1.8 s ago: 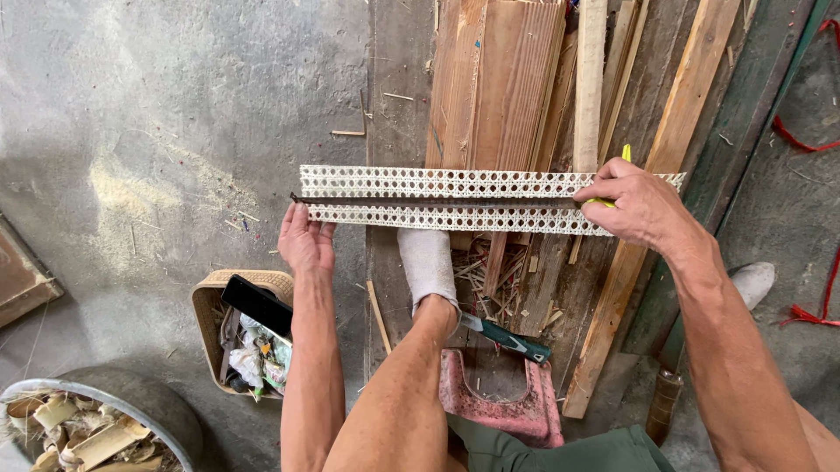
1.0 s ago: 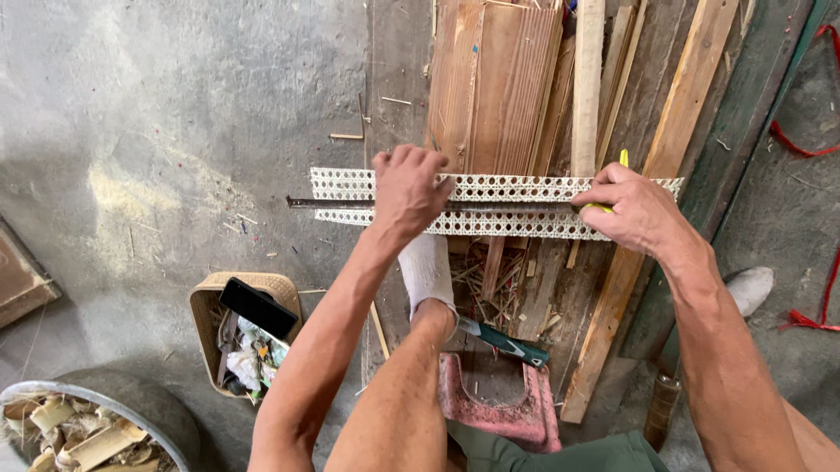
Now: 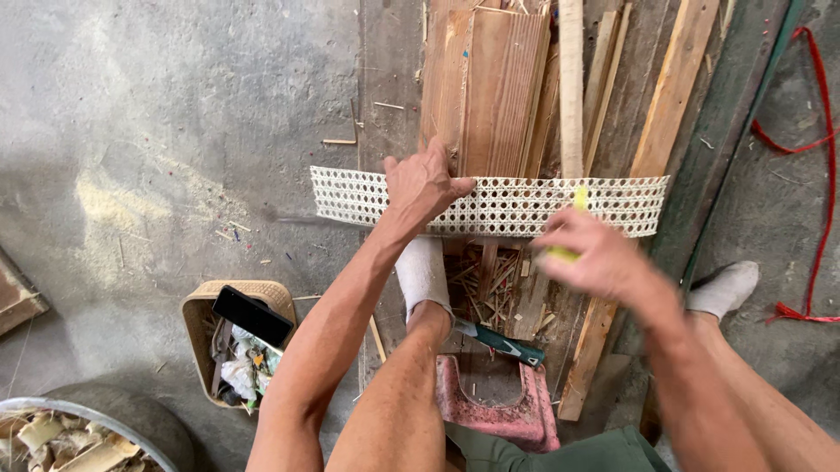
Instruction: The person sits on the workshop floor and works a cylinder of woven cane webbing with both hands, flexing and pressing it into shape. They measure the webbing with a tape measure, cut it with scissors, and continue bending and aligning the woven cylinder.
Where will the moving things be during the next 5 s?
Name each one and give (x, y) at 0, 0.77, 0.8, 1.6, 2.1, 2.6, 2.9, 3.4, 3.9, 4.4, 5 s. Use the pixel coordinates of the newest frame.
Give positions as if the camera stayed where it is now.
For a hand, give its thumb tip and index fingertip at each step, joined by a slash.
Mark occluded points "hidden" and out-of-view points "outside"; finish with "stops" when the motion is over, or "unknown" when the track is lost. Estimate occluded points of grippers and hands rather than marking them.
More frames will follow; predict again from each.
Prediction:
woven cane webbing strip: (488, 206) (502, 208) (504, 206) outside (607, 232) (697, 200) (672, 174) (684, 162) stops
yellow tape measure: (564, 249) (408, 286) (415, 284) (490, 375) stops
long green lever cutter blade with wooden handle: (726, 184) (726, 184) (726, 184) (682, 222) (792, 269) outside (695, 279) (657, 248) (653, 244) (653, 243) (661, 239)
left hand: (468, 182)/(441, 161) (488, 176)/(484, 182) (491, 176)/(486, 182) outside (725, 199)/(699, 185) (756, 173)/(738, 164) (734, 136)/(726, 131) (729, 130)/(730, 127) (731, 126)/(733, 125) (721, 116)/(716, 123) (724, 119)/(721, 121)
right hand: (546, 264)/(540, 250) (396, 307)/(399, 286) (401, 307)/(403, 282) (669, 367)/(681, 346) outside (718, 378)/(759, 364) (669, 387)/(693, 366) (648, 394)/(658, 373) (642, 393)/(649, 375) (642, 393)/(647, 378) (649, 393)/(653, 383)

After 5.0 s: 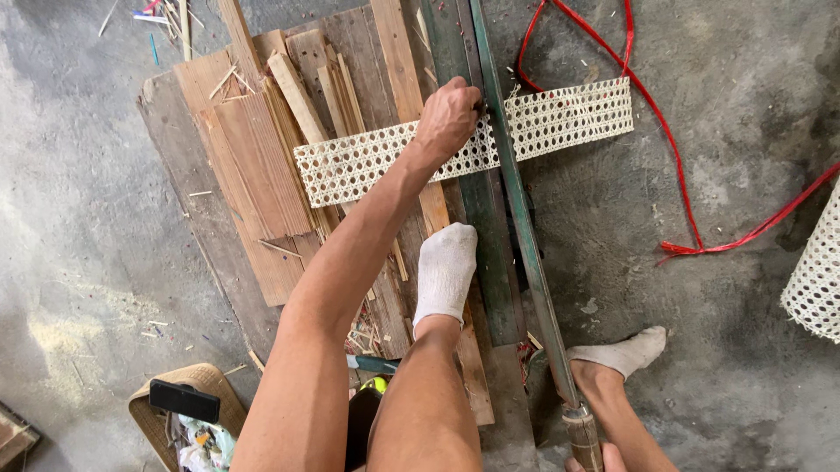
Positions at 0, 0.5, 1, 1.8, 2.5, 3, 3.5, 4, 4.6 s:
woven cane webbing strip: (469, 146) (467, 148) (396, 161) (490, 453) hidden outside outside outside outside
long green lever cutter blade with wooden handle: (520, 210) (519, 211) (505, 183) (478, 211) stops
right hand: (554, 360)/(564, 348) (555, 358)/(564, 350) (538, 391)/(549, 382) (536, 314)/(533, 286) unknown

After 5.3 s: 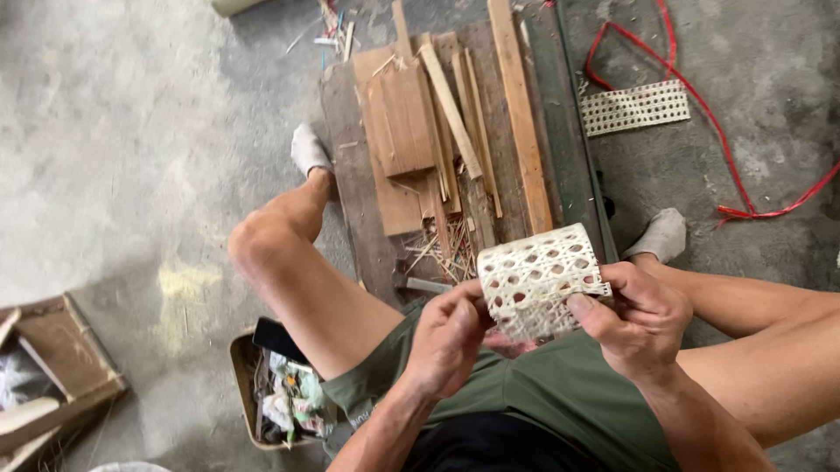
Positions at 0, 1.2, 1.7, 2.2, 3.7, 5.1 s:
woven cane webbing strip: (541, 282) (515, 274) (513, 282) (511, 282) (505, 235) (547, 104)
left hand: (489, 308)/(499, 293) (478, 286)/(502, 277) (474, 292)/(495, 281) (470, 293)/(490, 281) (489, 270)/(491, 240) (522, 160)/(529, 131)
right hand: (579, 299)/(582, 283) (547, 288)/(556, 253) (542, 288)/(552, 268) (538, 290)/(547, 264) (549, 258)/(549, 220) (569, 159)/(567, 120)

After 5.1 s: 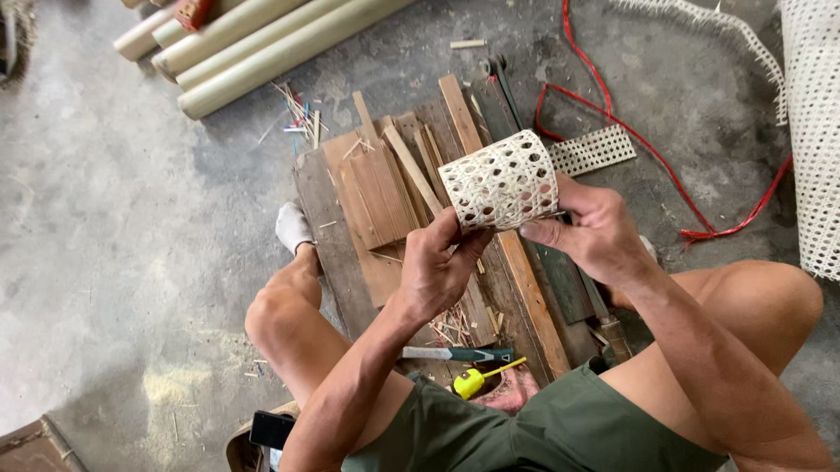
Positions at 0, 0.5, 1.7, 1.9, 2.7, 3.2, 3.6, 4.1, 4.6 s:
woven cane webbing strip: (500, 184) (503, 216) (502, 203) (500, 215) (488, 195) (492, 204) (479, 186) (487, 191) (467, 195)
left hand: (488, 233)/(489, 208) (457, 219)/(481, 215) (478, 231)/(493, 225) (474, 226)/(487, 221) (471, 230)/(482, 219) (467, 219)/(480, 215) (463, 222)/(476, 214) (468, 223)/(482, 211) (405, 218)/(431, 208)
right hand: (528, 227)/(520, 194) (521, 221)/(506, 208) (517, 221)/(507, 211) (515, 220)/(502, 209) (530, 208)/(526, 213) (526, 199)/(521, 207) (536, 203)/(521, 200) (520, 211)/(511, 206) (603, 179)/(578, 176)

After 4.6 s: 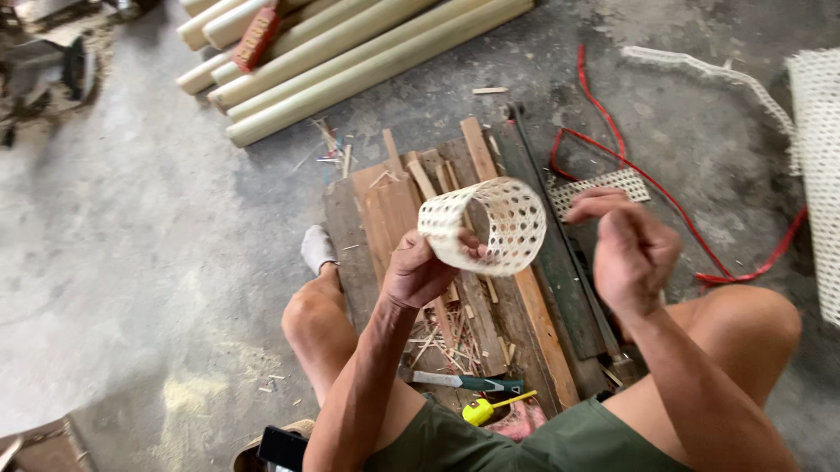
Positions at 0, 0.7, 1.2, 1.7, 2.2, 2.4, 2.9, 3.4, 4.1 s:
woven cane webbing strip: (483, 228) (483, 258) (492, 246) (507, 265) (497, 216) (505, 229) (502, 226) (498, 226) (503, 236)
left hand: (426, 245)/(450, 238) (439, 275)/(454, 260) (453, 263)/(467, 256) (473, 257)/(487, 255) (476, 250)/(488, 243) (475, 243)/(479, 257) (467, 238)/(479, 237) (468, 237)/(480, 234) (474, 243)/(486, 247)
right hand: (605, 219)/(584, 216) (517, 263)/(514, 250) (548, 246)/(551, 184) (534, 238)/(518, 230) (532, 243)/(524, 230) (540, 241)/(528, 234) (535, 240)/(530, 225) (525, 233)/(539, 201) (525, 239)/(533, 224)

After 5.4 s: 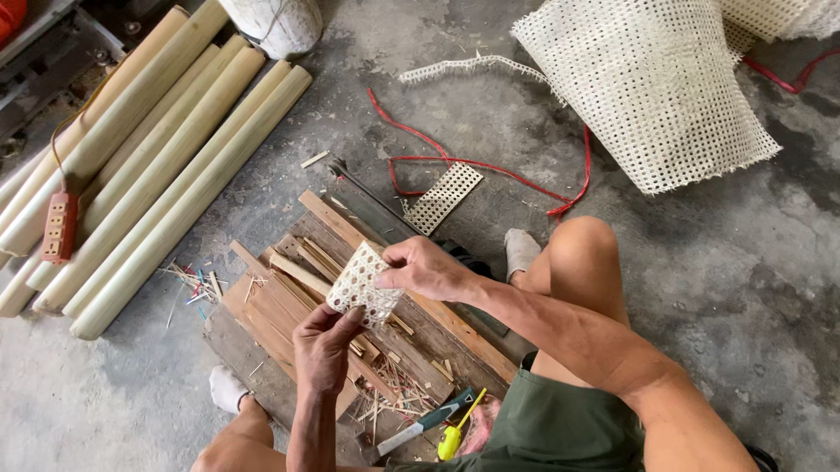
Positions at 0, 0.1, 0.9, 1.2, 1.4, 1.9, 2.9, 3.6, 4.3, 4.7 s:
woven cane webbing strip: (366, 285) (369, 284) (378, 279) (371, 269) (372, 266) (370, 259) (371, 260) (371, 263) (352, 259) (348, 260)
left hand: (353, 311)/(353, 299) (356, 312)/(356, 298) (365, 304)/(368, 293) (366, 296)/(366, 285) (365, 292)/(365, 283) (365, 301)/(363, 279) (362, 296)/(361, 284) (360, 295)/(360, 283) (347, 292)/(345, 280) (336, 286)/(336, 277)
right hand: (379, 282)/(393, 288) (381, 282)/(399, 286) (387, 275)/(402, 278) (388, 268)/(383, 266) (390, 263)/(387, 263) (395, 254)/(387, 249) (391, 262)/(391, 259) (390, 262)/(387, 261) (368, 276)/(372, 270) (361, 275)/(370, 268)

